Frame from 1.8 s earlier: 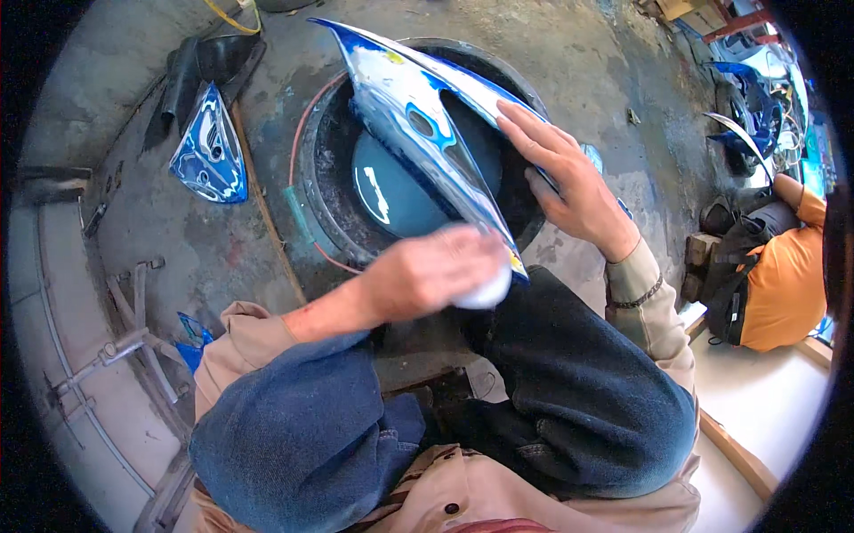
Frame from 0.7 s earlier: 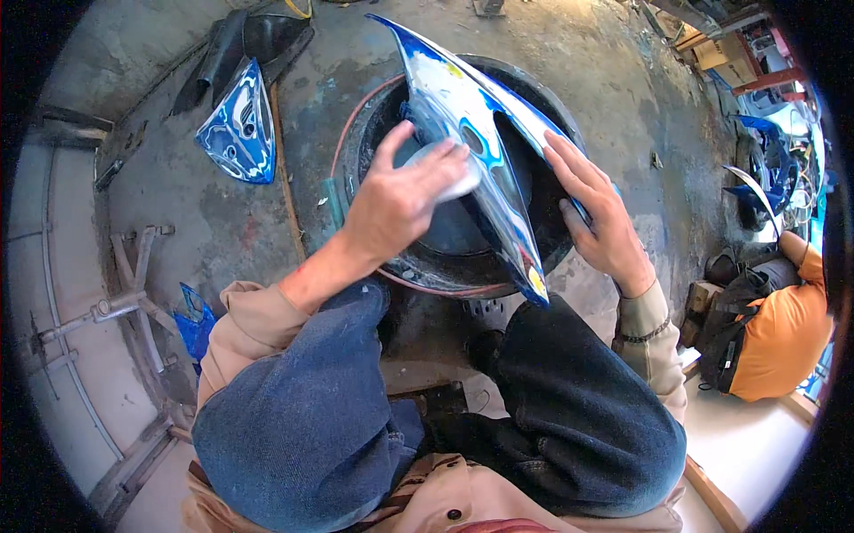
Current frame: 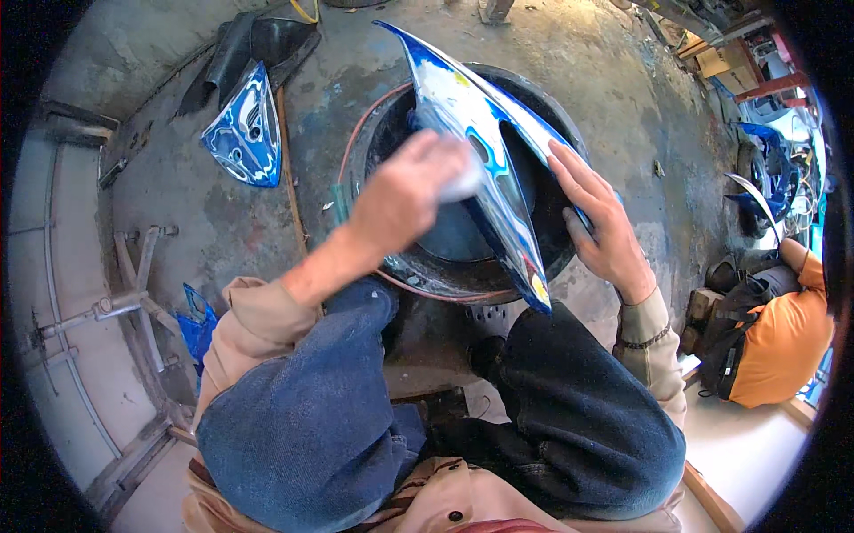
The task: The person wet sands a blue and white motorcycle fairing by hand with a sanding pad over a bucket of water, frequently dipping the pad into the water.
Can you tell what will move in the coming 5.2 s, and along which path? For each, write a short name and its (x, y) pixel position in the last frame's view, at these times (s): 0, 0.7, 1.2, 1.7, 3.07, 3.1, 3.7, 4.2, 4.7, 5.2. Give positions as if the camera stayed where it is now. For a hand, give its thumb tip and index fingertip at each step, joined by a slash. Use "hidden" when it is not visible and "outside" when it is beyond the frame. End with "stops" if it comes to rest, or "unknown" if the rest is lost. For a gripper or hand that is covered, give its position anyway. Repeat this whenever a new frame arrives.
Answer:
round white sanding pad: (455, 172) (467, 179) (433, 117) (472, 185) (437, 129) (433, 129) (450, 154) (472, 210) (447, 156) (480, 220)
left hand: (433, 182)/(474, 164) (440, 174)/(465, 148) (434, 139)/(439, 114) (444, 185)/(468, 154) (438, 168)/(465, 141) (432, 160)/(456, 131) (439, 167)/(460, 134) (455, 205)/(477, 175) (439, 179)/(462, 148) (467, 226)/(484, 195)

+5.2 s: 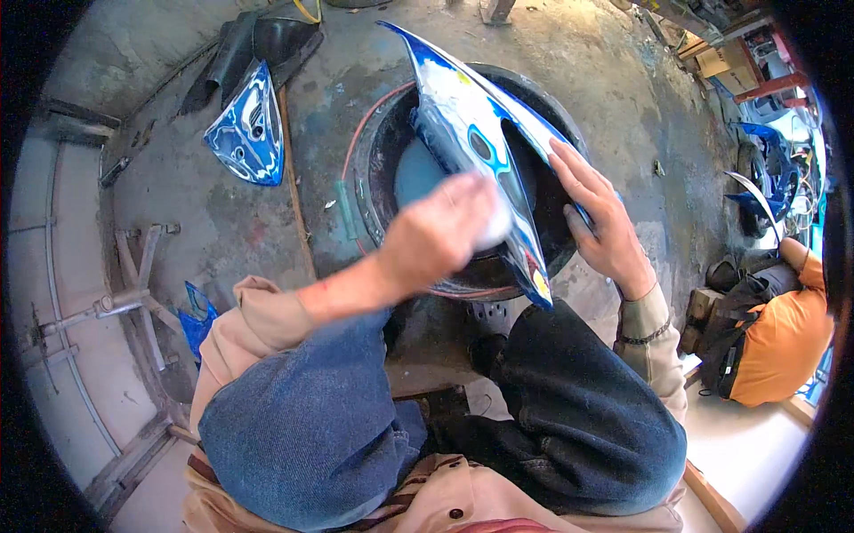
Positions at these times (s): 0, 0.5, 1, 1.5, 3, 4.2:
round white sanding pad: (483, 217) (466, 177) (455, 164) (489, 229) (430, 124) (474, 189)
left hand: (470, 223)/(487, 192) (444, 184)/(471, 156) (454, 188)/(467, 155) (464, 217)/(493, 189) (422, 151)/(447, 119) (453, 190)/(476, 161)

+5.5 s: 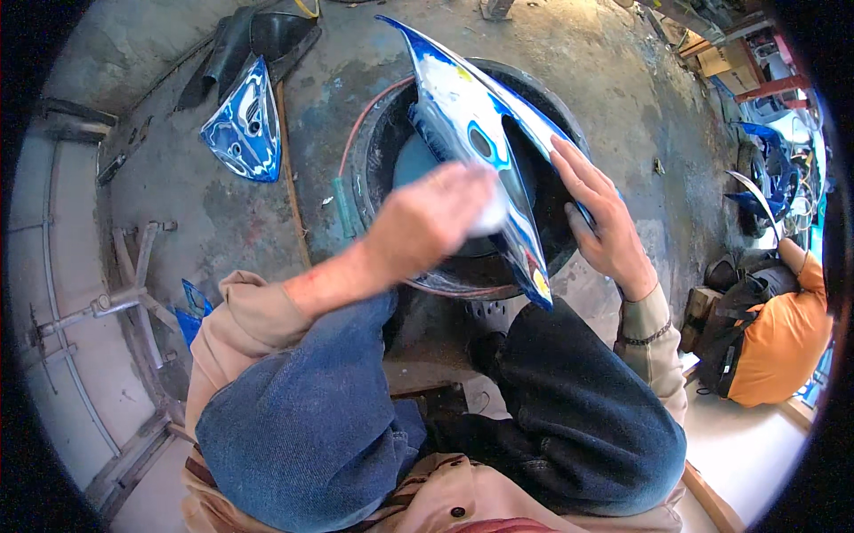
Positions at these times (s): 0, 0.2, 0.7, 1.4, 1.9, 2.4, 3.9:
round white sanding pad: (479, 207) (456, 164) (491, 243) (426, 120) (431, 129) (457, 156) (478, 220)
left hand: (460, 203)/(486, 175) (446, 182)/(470, 150) (478, 241)/(505, 209) (429, 147)/(443, 112) (430, 150)/(441, 119) (449, 176)/(471, 145) (450, 206)/(485, 176)

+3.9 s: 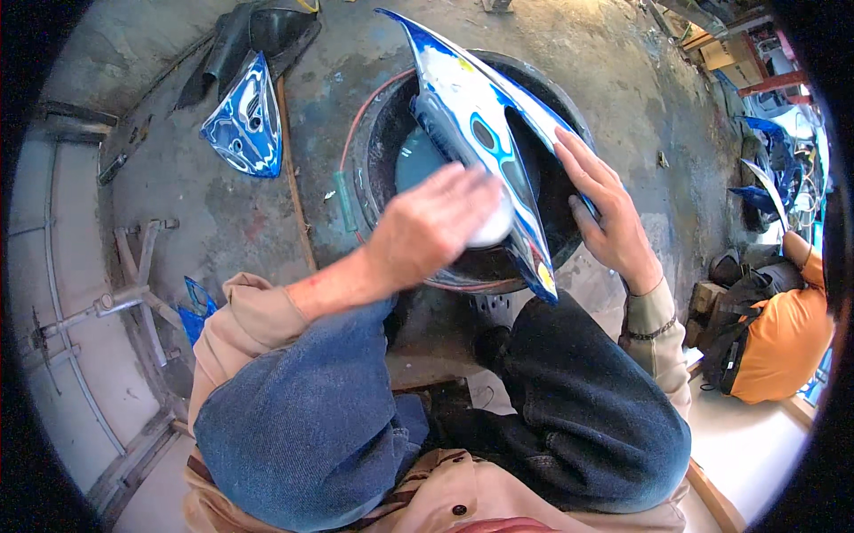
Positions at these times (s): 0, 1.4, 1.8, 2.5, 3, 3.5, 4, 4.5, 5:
round white sanding pad: (483, 213) (486, 214) (498, 226) (446, 132) (509, 264) (503, 228) (500, 236) (506, 284) (499, 265)
left hand: (453, 199)/(490, 169) (463, 210)/(495, 182) (475, 215)/(507, 185) (444, 153)/(466, 121) (490, 262)/(528, 241) (499, 253)/(531, 231) (487, 247)/(522, 228) (493, 274)/(526, 262) (484, 260)/(518, 245)

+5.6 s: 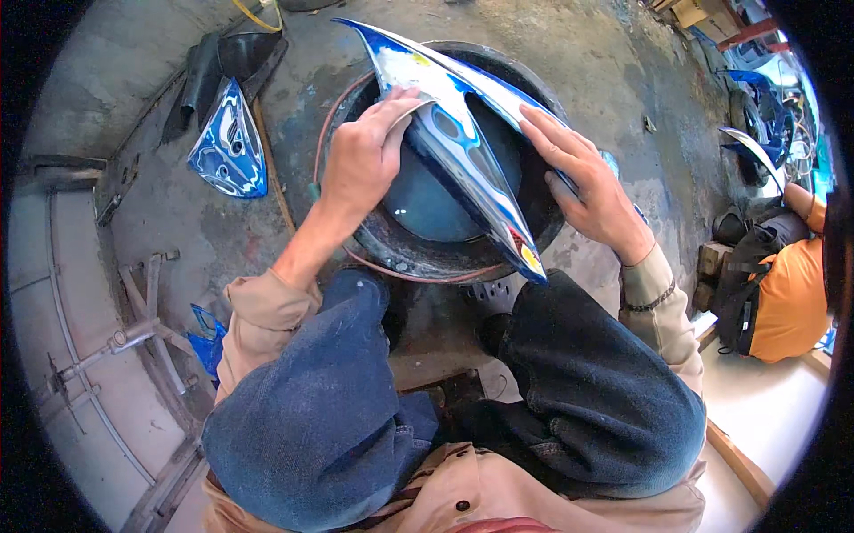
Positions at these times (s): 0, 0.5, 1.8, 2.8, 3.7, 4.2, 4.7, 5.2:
round white sanding pad: (407, 109) (456, 176) (426, 130) (412, 121) (429, 143) (420, 120) (478, 207) (496, 250)
left hand: (410, 144)/(441, 115) (431, 182)/(465, 151) (407, 148)/(438, 119) (403, 148)/(429, 107) (434, 182)/(463, 145) (429, 156)/(449, 116) (462, 213)/(496, 182) (474, 245)/(514, 222)

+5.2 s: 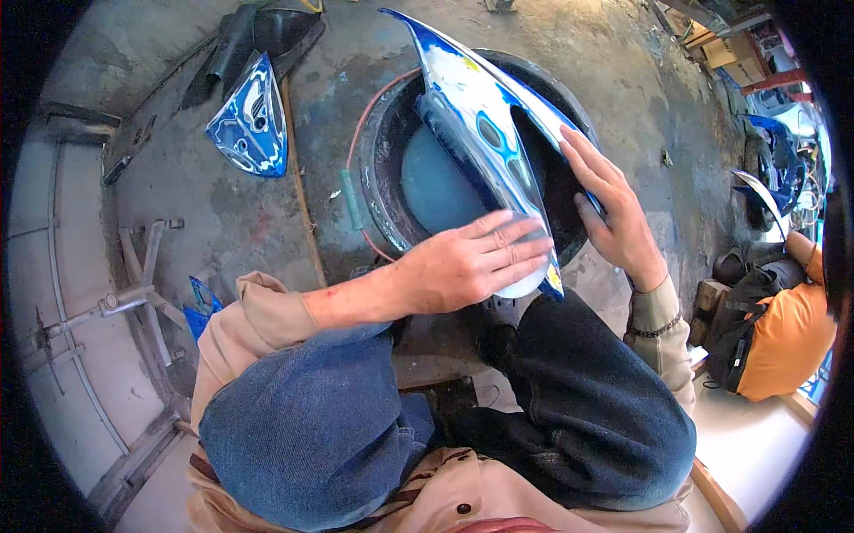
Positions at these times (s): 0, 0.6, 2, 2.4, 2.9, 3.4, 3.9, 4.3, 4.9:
round white sanding pad: (516, 261) (484, 182) (495, 220) (467, 166) (488, 193) (474, 159) (456, 127) (449, 122) (523, 274)
left hand: (495, 254)/(538, 236) (467, 198)/(511, 171) (470, 221)/(505, 190) (444, 174)/(469, 131) (465, 193)/(490, 148) (452, 175)/(480, 134) (446, 145)/(463, 102) (437, 149)/(460, 103) (501, 267)/(548, 250)

